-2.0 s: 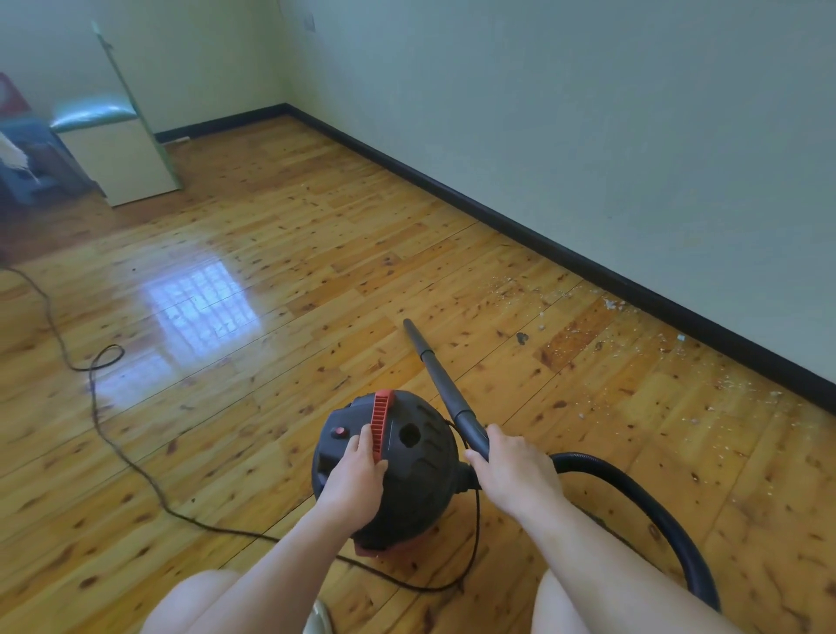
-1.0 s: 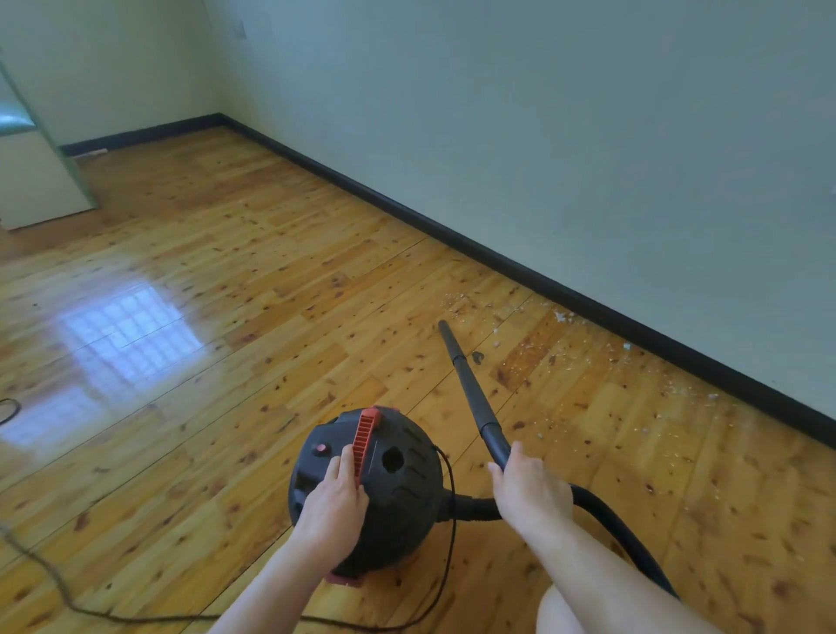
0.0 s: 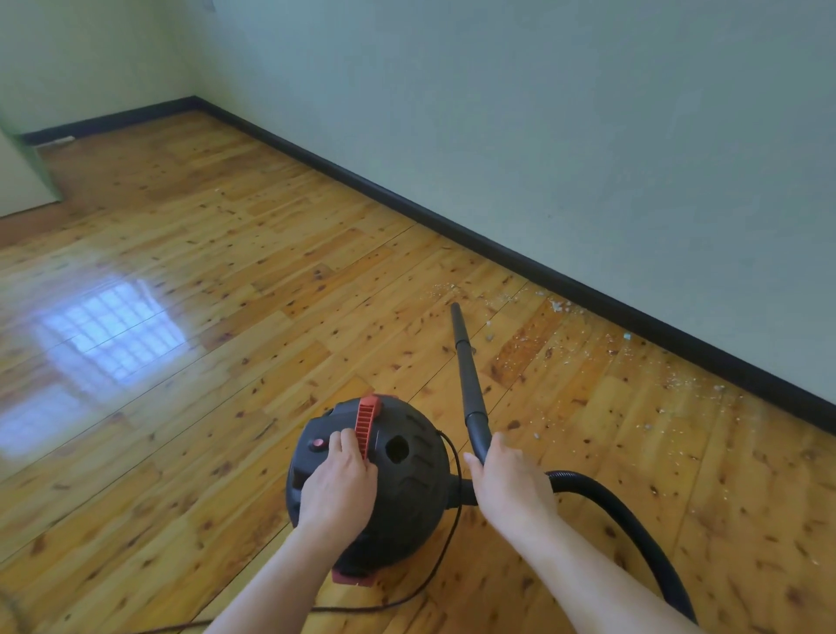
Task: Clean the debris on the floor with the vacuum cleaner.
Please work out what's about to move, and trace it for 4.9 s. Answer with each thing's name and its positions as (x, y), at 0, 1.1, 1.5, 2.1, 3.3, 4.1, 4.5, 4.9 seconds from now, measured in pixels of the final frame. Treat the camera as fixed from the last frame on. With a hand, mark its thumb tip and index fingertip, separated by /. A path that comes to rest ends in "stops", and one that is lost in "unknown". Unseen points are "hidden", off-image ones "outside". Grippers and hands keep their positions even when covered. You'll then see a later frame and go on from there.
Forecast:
black and red vacuum canister: (370, 482) (377, 444) (384, 436) (381, 449) outside outside outside outside
black vacuum wand with hose: (470, 380) (450, 350) (473, 346) (469, 339) outside outside outside outside
left hand: (365, 452)/(355, 442) (369, 418)/(362, 396) (375, 411)/(376, 393) (376, 424)/(371, 415) outside outside outside outside
right hand: (468, 443)/(490, 434) (445, 407)/(469, 391) (463, 405)/(484, 393) (472, 388)/(493, 373) outside outside outside outside

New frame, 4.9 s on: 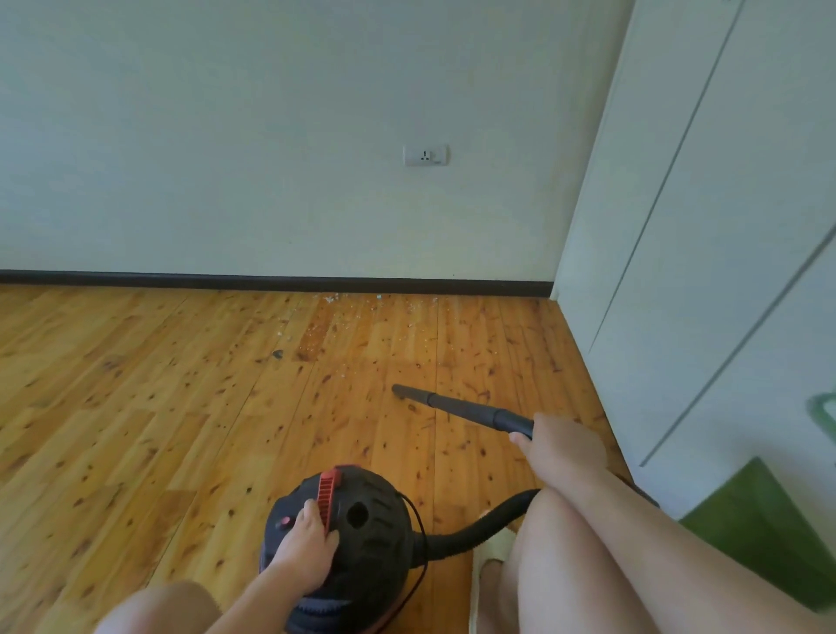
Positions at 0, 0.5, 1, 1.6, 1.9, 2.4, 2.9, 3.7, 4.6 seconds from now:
black and red vacuum canister: (337, 549) (332, 508) (327, 504) (315, 477) (312, 463) (309, 460) (302, 452) (281, 438) (269, 397)
black vacuum wand with hose: (465, 409) (439, 393) (397, 392) (375, 384) (363, 379) (334, 377) (319, 377) (303, 367) (298, 340)
left hand: (335, 527)/(323, 515) (334, 477)/(323, 481) (326, 486)/(317, 491) (310, 461)/(306, 463) (306, 448)/(301, 451) (305, 443)/(301, 448) (305, 432)/(296, 435) (276, 422)/(267, 426) (262, 383)/(256, 383)
right hand: (513, 426)/(534, 424) (476, 420)/(487, 398) (426, 419)/(436, 391) (405, 415)/(414, 389) (387, 415)/(397, 389) (356, 412)/(364, 389) (345, 409)/(352, 385) (330, 401)/(339, 377) (319, 369)/(331, 350)

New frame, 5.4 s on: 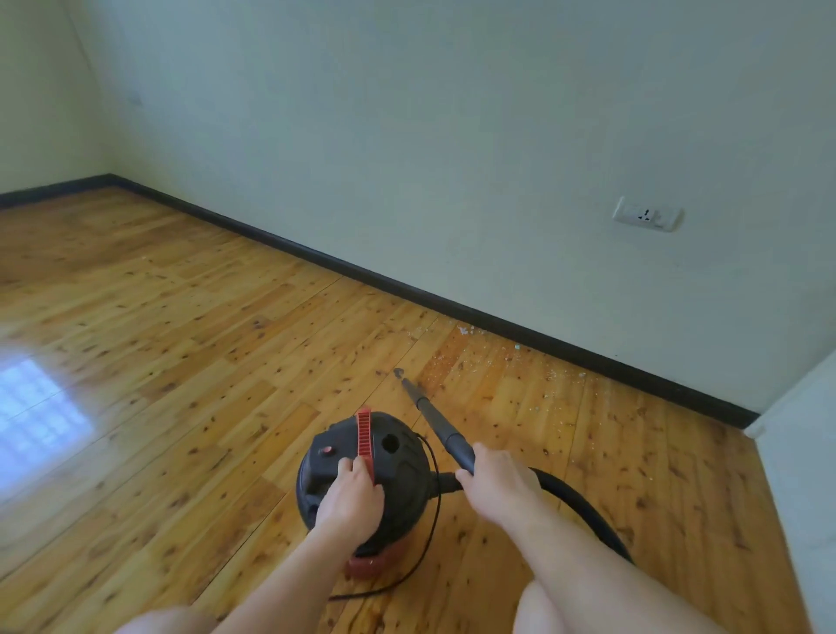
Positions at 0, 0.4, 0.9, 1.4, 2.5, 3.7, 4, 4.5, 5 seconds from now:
black and red vacuum canister: (364, 488) (370, 482) (382, 444) (386, 426) (387, 397) (401, 379) (402, 378) (394, 389) (398, 395)
black vacuum wand with hose: (436, 420) (446, 443) (460, 390) (462, 357) (433, 343) (456, 332) (459, 328) (456, 341) (468, 342)
left hand: (375, 476)/(368, 466) (381, 456)/(366, 445) (378, 413)/(365, 385) (386, 397)/(372, 370) (384, 373)/(375, 348) (397, 358)/(391, 333) (400, 356)/(393, 332) (398, 364)/(387, 340) (401, 369)/(394, 344)
right hand: (457, 463)/(471, 452) (473, 497)/(485, 471) (485, 421)/(495, 407) (489, 395)/(502, 376) (443, 376)/(456, 363) (457, 364)/(473, 353) (459, 359)/(475, 351) (469, 371)/(483, 356) (474, 372)/(489, 363)

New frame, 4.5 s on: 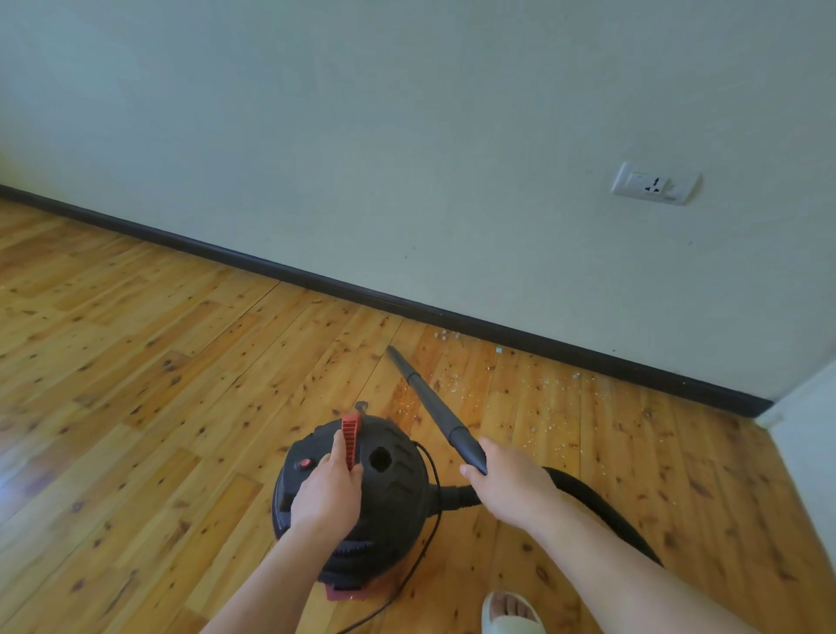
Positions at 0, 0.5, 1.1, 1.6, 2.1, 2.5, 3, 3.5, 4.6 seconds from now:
black and red vacuum canister: (351, 501) (358, 510) (368, 488) (379, 480) (383, 489) (415, 510) (440, 515) (422, 508) (469, 583)
black vacuum wand with hose: (436, 407) (453, 406) (449, 390) (488, 394) (532, 405) (568, 423) (596, 438) (618, 430) (704, 517)
left hand: (354, 457)/(333, 418) (359, 466)/(343, 423) (366, 447)/(348, 407) (380, 440)/(366, 401) (381, 468)/(373, 412) (410, 486)/(413, 426) (454, 491)/(452, 427) (408, 477)/(415, 425) (486, 500)/(488, 529)
right hand: (461, 457)/(477, 423) (469, 459)/(487, 433) (464, 443)/(480, 418) (496, 446)/(516, 425) (538, 459)/(557, 443) (577, 478)/(597, 465) (611, 493)/(630, 483) (621, 484)/(642, 477) (707, 592)/(735, 580)

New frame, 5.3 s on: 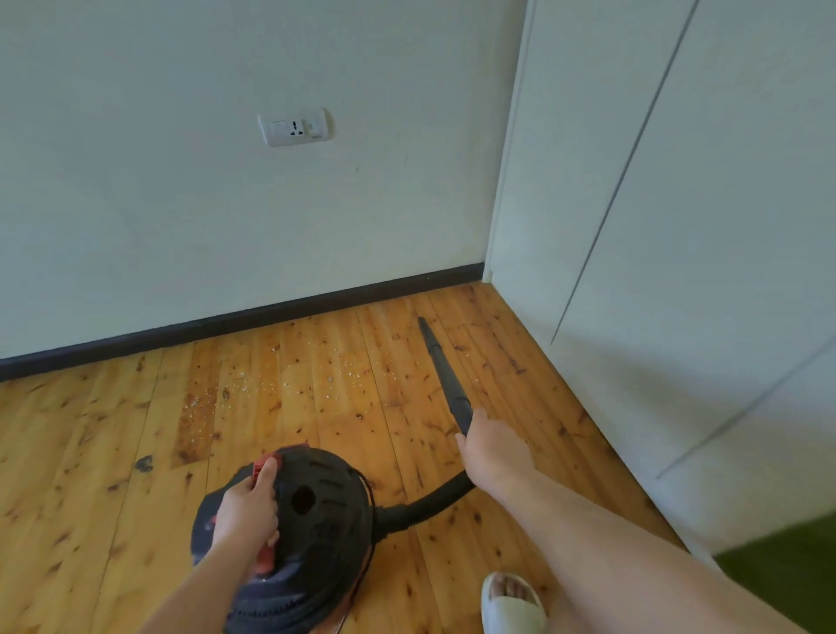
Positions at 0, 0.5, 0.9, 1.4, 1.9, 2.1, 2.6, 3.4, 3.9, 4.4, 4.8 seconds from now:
black and red vacuum canister: (283, 539) (309, 609) outside outside outside outside outside (290, 617) (284, 597) outside outside
black vacuum wand with hose: (447, 374) (499, 447) (541, 555) (623, 614) outside outside (512, 610) (433, 476) (411, 452) (418, 497) (449, 574)
left hand: (271, 464)/(282, 488) (306, 521)/(309, 564) (317, 567)/(315, 619) (321, 607)/outside outside outside outside (274, 562)/(274, 531) (269, 545)/(274, 511) (265, 620)/(255, 578) outside
right hand: (461, 426)/(476, 416) (518, 518)/(532, 506) outside outside outside outside outside (455, 563)/(468, 523) (429, 532)/(446, 482) (461, 571)/(473, 523) outside/(506, 598)

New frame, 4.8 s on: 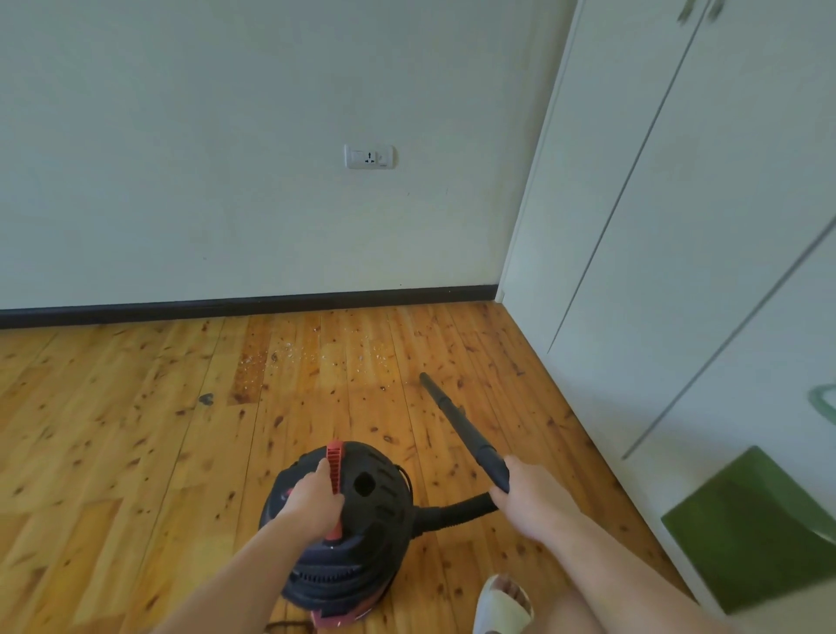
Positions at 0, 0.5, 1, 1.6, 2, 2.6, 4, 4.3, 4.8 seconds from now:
black and red vacuum canister: (337, 528) (324, 574) (321, 572) (329, 498) (335, 458) (337, 423) (292, 542) (298, 539) (301, 533)
black vacuum wand with hose: (465, 429) (448, 465) (423, 461) (435, 412) (429, 379) (417, 350) (402, 422) (381, 420) (406, 400)
left hand: (337, 491)/(332, 464) (326, 533)/(326, 510) (329, 510)/(322, 502) (330, 441)/(317, 440) (335, 406)/(325, 401) (336, 379)/(330, 376) (303, 514)/(298, 512) (298, 511)/(290, 490) (301, 503)/(290, 482)
right hand: (490, 478)/(500, 449) (481, 530)/(489, 509) (449, 528)/(463, 485) (463, 466)/(474, 435) (453, 426)/(463, 401) (430, 395)/(440, 372) (442, 447)/(449, 432) (422, 453)/(429, 429) (439, 438)/(447, 425)

